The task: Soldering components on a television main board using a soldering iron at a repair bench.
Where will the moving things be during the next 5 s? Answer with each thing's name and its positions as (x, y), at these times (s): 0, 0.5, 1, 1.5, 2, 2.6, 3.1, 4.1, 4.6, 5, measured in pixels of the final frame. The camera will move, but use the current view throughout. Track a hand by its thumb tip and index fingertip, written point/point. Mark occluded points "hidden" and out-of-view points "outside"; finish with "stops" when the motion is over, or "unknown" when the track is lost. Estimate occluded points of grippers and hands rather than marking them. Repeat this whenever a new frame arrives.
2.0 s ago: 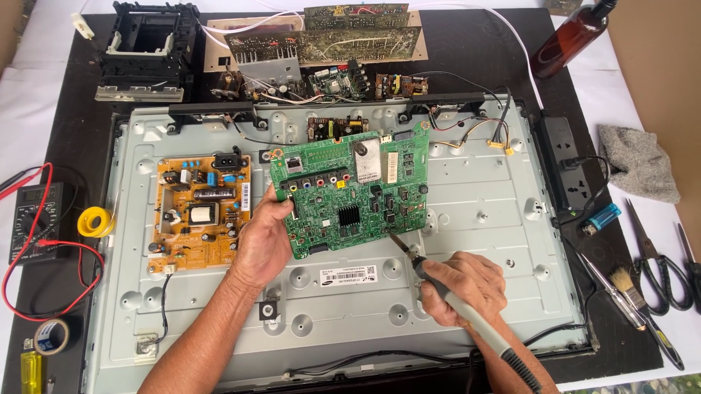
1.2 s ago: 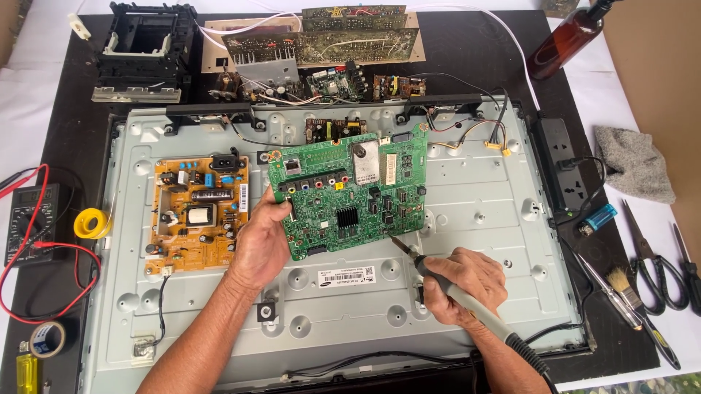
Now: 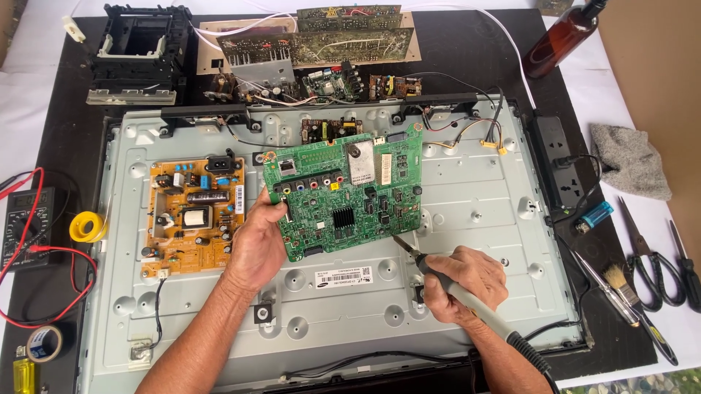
left hand: (281, 213)/(278, 197) (282, 212)/(283, 181) (282, 212)/(276, 207) (280, 212)/(278, 195) (280, 212)/(279, 199) (282, 212)/(284, 180) (280, 212)/(277, 196) (276, 222)/(272, 189) stops

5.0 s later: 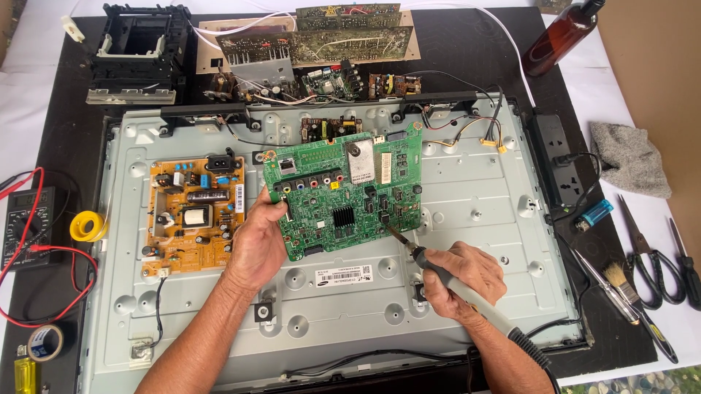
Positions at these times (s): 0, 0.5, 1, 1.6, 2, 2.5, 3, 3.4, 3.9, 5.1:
left hand: (277, 220)/(274, 186) (278, 216)/(275, 181) (284, 215)/(271, 185) (283, 216)/(280, 185) (280, 215)/(276, 188) (281, 213)/(278, 189) (282, 213)/(278, 196) (280, 212)/(274, 193) (278, 210)/(270, 188) (275, 202)/(282, 181)

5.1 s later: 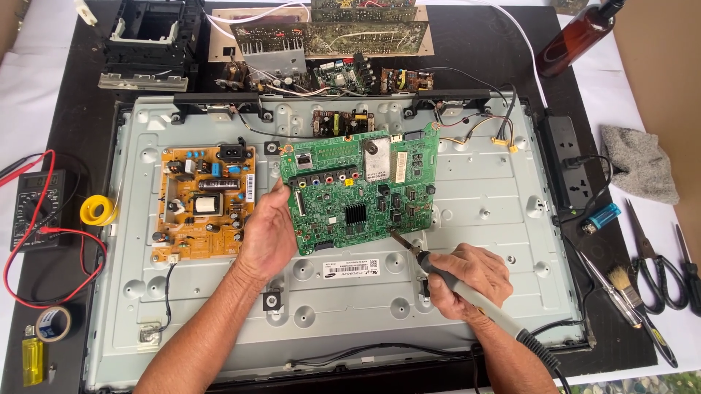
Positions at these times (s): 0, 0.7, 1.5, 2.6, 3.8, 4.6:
left hand: (284, 194)/(291, 173) (283, 194)/(290, 175) (288, 205)/(288, 182) (293, 208)/(286, 201) (294, 208)/(291, 192) (289, 203)/(286, 199)

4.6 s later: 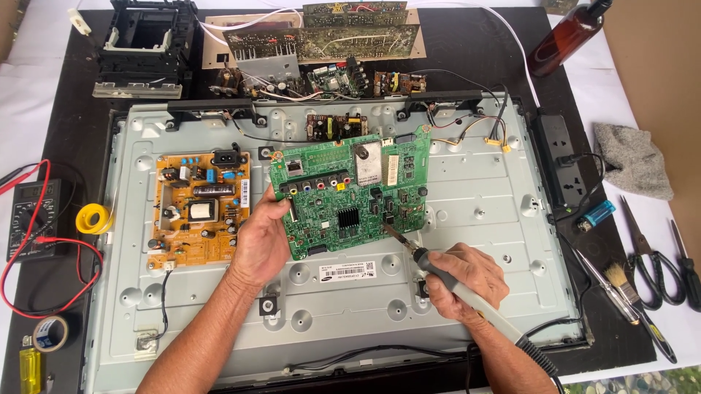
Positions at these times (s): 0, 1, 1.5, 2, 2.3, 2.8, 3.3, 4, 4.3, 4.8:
grey soldering iron: (463, 293) (458, 291) (458, 291) (459, 292) (460, 292) (461, 292) (464, 296) (498, 278) (513, 270) (516, 265)
left hand: (285, 209)/(281, 206) (286, 212)/(281, 185) (285, 212)/(281, 185) (285, 213)/(283, 198) (285, 214)/(278, 186) (284, 215)/(285, 192) (283, 212)/(276, 201) (273, 213)/(272, 180) (270, 216)/(272, 186) (266, 224)/(270, 194)
right hand: (429, 277)/(435, 255) (425, 276)/(430, 253) (425, 277)/(429, 253) (427, 277)/(431, 254) (427, 277)/(432, 254) (429, 277)/(434, 254) (431, 280)/(436, 257) (464, 258)/(464, 243) (482, 250)/(483, 236) (484, 248)/(486, 234)

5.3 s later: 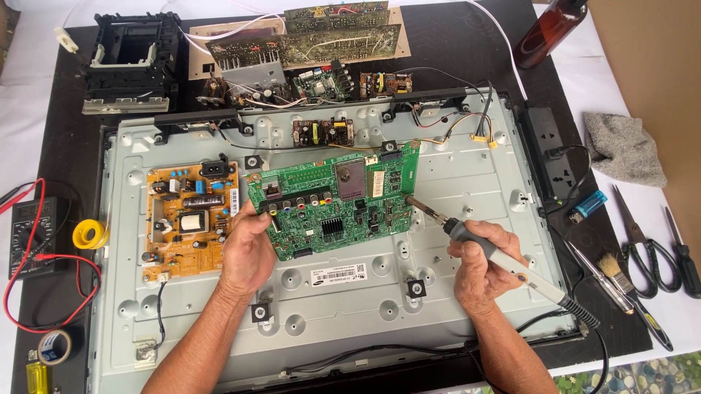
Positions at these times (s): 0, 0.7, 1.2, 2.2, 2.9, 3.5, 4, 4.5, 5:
green television main board: (333, 204) (333, 203) (330, 202) (331, 205) (333, 203) (308, 196) (294, 190) (284, 194) (288, 197)
grey soldering iron: (499, 258) (498, 261) (499, 269) (466, 282) (467, 283) (529, 271) (683, 304) (622, 279) (560, 216)
left hand: (259, 226)/(265, 198) (258, 227)/(265, 196) (260, 225)/(265, 193) (264, 221)/(250, 230) (261, 215)/(260, 193) (239, 205)/(236, 197) (218, 200)/(225, 188) (211, 198)/(221, 177) (219, 201)/(230, 193)
right hand: (467, 242)/(469, 229) (462, 241)/(465, 228) (466, 257)/(464, 245) (430, 266)/(438, 248) (423, 264)/(425, 247) (476, 254)/(483, 234) (660, 317)/(635, 252) (567, 268)/(582, 248) (551, 207)/(546, 188)

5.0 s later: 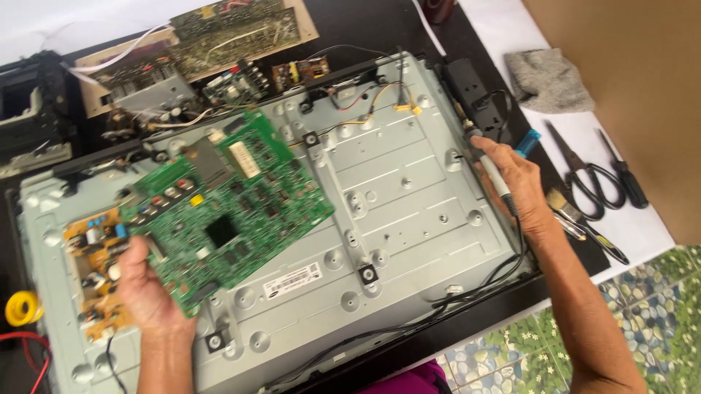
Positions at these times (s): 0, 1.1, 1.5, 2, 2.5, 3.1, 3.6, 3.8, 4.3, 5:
green television main board: (225, 208) (197, 179) (210, 189) (267, 209) (272, 173) (396, 111) (433, 99) (406, 102) (369, 99) (350, 104)
grey soldering iron: (487, 166) (478, 164) (482, 178) (444, 185) stops
left hand: (145, 230)/(159, 219) (75, 205)/(103, 190) (97, 212)/(122, 194) (173, 216)/(185, 207) (176, 185)/(197, 161) (335, 144)/(317, 149) (342, 136)/(331, 143) (325, 140)/(310, 145) (301, 143)/(282, 154) (287, 150)/(280, 135)
right hand: (487, 157)/(478, 141) (515, 182)/(488, 159) (507, 186)/(487, 166) (401, 206)/(385, 174) (375, 152)/(359, 118) (519, 63)/(501, 75) (466, 134)/(455, 107) (461, 143)/(458, 137) (444, 127)/(458, 136) (440, 113)/(453, 109)

